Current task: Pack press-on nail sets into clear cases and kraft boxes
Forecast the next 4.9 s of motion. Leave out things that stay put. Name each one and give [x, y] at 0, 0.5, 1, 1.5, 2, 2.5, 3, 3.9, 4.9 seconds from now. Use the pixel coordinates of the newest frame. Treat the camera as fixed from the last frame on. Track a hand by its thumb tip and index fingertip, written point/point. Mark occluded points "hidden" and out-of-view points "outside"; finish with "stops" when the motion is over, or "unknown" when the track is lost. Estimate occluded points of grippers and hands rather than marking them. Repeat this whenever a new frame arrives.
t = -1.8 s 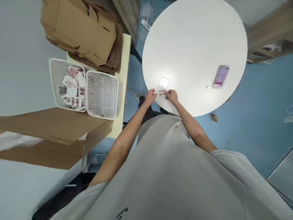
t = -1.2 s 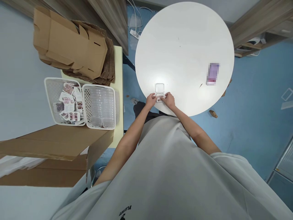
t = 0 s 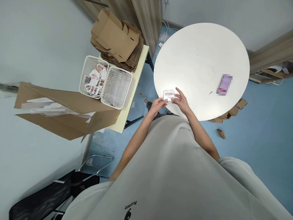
clear plastic nail case: [169, 95] [173, 96] [173, 96] [167, 86] [169, 83] hidden hidden [169, 83] [169, 83]
press-on nail set card: [169, 95] [173, 96] [173, 96] [167, 86] [169, 83] hidden hidden [169, 83] [169, 83]
white wrapping sheet: hidden hidden hidden hidden hidden hidden [39, 122] [50, 112] outside
left hand: [168, 98]/[167, 101] [172, 99]/[170, 104] [173, 98]/[170, 104] [162, 103]/[163, 104] [135, 105]/[138, 103] [47, 128]/[54, 120] [55, 131]/[57, 124] [60, 124]/[59, 119] [47, 124]/[51, 118]
right hand: [170, 97]/[174, 88] [174, 100]/[173, 105] [175, 100]/[174, 105] [167, 88]/[168, 91] [161, 85]/[162, 89] [39, 110]/[57, 105] [54, 124]/[55, 122] [59, 109]/[67, 109] outside

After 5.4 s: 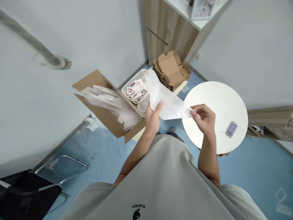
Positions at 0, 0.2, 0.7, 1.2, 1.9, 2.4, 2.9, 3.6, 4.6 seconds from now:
clear plastic nail case: [194, 112] [194, 112] [194, 112] [194, 112] [194, 112] [194, 112] [194, 112] [195, 113] [199, 127]
press-on nail set card: [194, 112] [194, 112] [194, 112] [194, 112] [194, 112] [194, 112] [194, 112] [195, 113] [199, 127]
white wrapping sheet: [165, 100] [189, 99] [212, 116] [213, 120] [202, 119] [204, 119] [211, 115] [207, 122] [206, 125]
left hand: [157, 100]/[159, 91] [182, 95]/[182, 93] [213, 105]/[207, 109] [210, 123]/[206, 125] [193, 117]/[194, 119] [203, 122]/[203, 123] [202, 119]/[199, 119] [196, 117]/[197, 113] [200, 131]/[201, 126]
right hand: [191, 110]/[192, 112] [213, 116]/[211, 118] [215, 129]/[211, 131] [204, 123]/[202, 125] [208, 131]/[205, 134] [201, 118]/[200, 118] [216, 120]/[210, 120] [210, 127]/[209, 130] [208, 134]/[207, 137]

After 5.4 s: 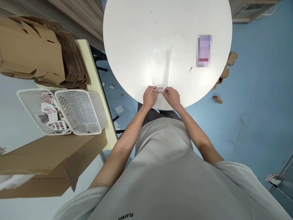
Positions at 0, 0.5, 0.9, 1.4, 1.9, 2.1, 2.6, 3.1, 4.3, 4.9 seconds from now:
white wrapping sheet: [160, 78] [157, 77] [157, 78] [160, 76] [161, 75] [162, 75] [160, 76] [160, 76] [158, 72] [157, 70]
left hand: [157, 89]/[158, 88] [155, 88]/[157, 93] [154, 90]/[155, 92] [155, 88]/[156, 90] [157, 86]/[157, 91] [157, 87]/[157, 90] [153, 89]/[153, 93] [152, 90]/[152, 86] [154, 84]/[155, 86] [158, 76]/[157, 72]
right hand: [163, 92]/[163, 94] [158, 95]/[158, 98] [158, 94]/[157, 94] [162, 88]/[164, 89] [162, 86]/[165, 89] [163, 86]/[165, 89] [162, 97]/[157, 88] [165, 96]/[158, 88] [162, 82]/[163, 86] [158, 76]/[156, 75]

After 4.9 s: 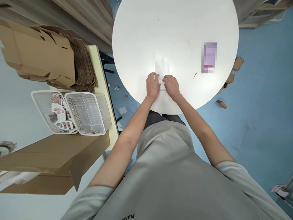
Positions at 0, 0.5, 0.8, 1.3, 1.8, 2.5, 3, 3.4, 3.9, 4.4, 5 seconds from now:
white wrapping sheet: [162, 75] [162, 80] [162, 87] [162, 84] [162, 84] [161, 76] [168, 73] [146, 66] [134, 62] stops
kraft mailer box: [39, 54] [39, 54] [39, 54] [39, 54] [39, 54] [39, 54] [39, 54] [39, 54] [39, 54] [44, 58] [48, 43]
left hand: [162, 81]/[162, 77] [162, 96]/[163, 85] [163, 100]/[161, 92] [161, 86]/[158, 92] [161, 88]/[163, 85] [163, 82]/[164, 78] [166, 83]/[166, 76] [143, 74]/[143, 66] [133, 73]/[132, 64] [78, 64]/[74, 60] [60, 62]/[62, 50]
right hand: [162, 81]/[161, 79] [165, 95]/[163, 86] [165, 99]/[164, 93] [165, 85]/[167, 84] [160, 91]/[160, 83] [162, 80]/[163, 79] [174, 73]/[173, 74] [151, 67]/[151, 67] [140, 62]/[138, 62] [131, 69]/[134, 64] [122, 79]/[127, 78]

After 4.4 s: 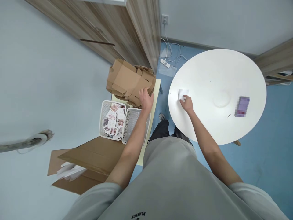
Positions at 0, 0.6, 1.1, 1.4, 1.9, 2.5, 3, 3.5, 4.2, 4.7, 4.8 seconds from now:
kraft mailer box: [131, 82] [154, 81] [211, 110] [212, 116] [208, 114] [207, 116] [206, 118] stops
left hand: [153, 92]/[151, 88] [162, 96]/[163, 89] [203, 125]/[207, 126] [199, 130]/[204, 127] [193, 127]/[195, 122] [191, 126]/[192, 114] [191, 123]/[195, 117] [195, 124]/[194, 114] [191, 122]/[192, 122] stops
right hand: [181, 100]/[183, 96] [186, 110]/[183, 108] [220, 120]/[214, 121] [223, 128]/[223, 126] [213, 115]/[217, 111] [201, 129]/[211, 116] [202, 130]/[208, 118] [201, 130]/[208, 119] [204, 130]/[209, 120] [213, 131]/[211, 129] [211, 130]/[210, 129]

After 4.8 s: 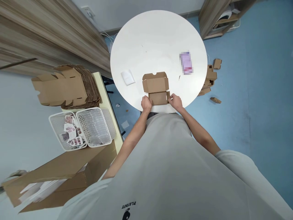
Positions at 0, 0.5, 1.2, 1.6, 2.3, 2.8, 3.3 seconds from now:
white wrapping sheet: [128, 77] [128, 77] [128, 77] [127, 76] [145, 103] [158, 99] [158, 99]
left hand: [149, 100]/[149, 99] [149, 100]/[150, 99] [133, 83]/[128, 84] [133, 79]/[122, 75] [144, 104]/[144, 100] [157, 98]/[156, 97] unknown
right hand: [169, 99]/[169, 98] [167, 98]/[167, 100] [172, 97]/[173, 102] [177, 101]/[176, 106] [150, 104]/[147, 97] [162, 99]/[161, 97] [161, 98]/[161, 97]

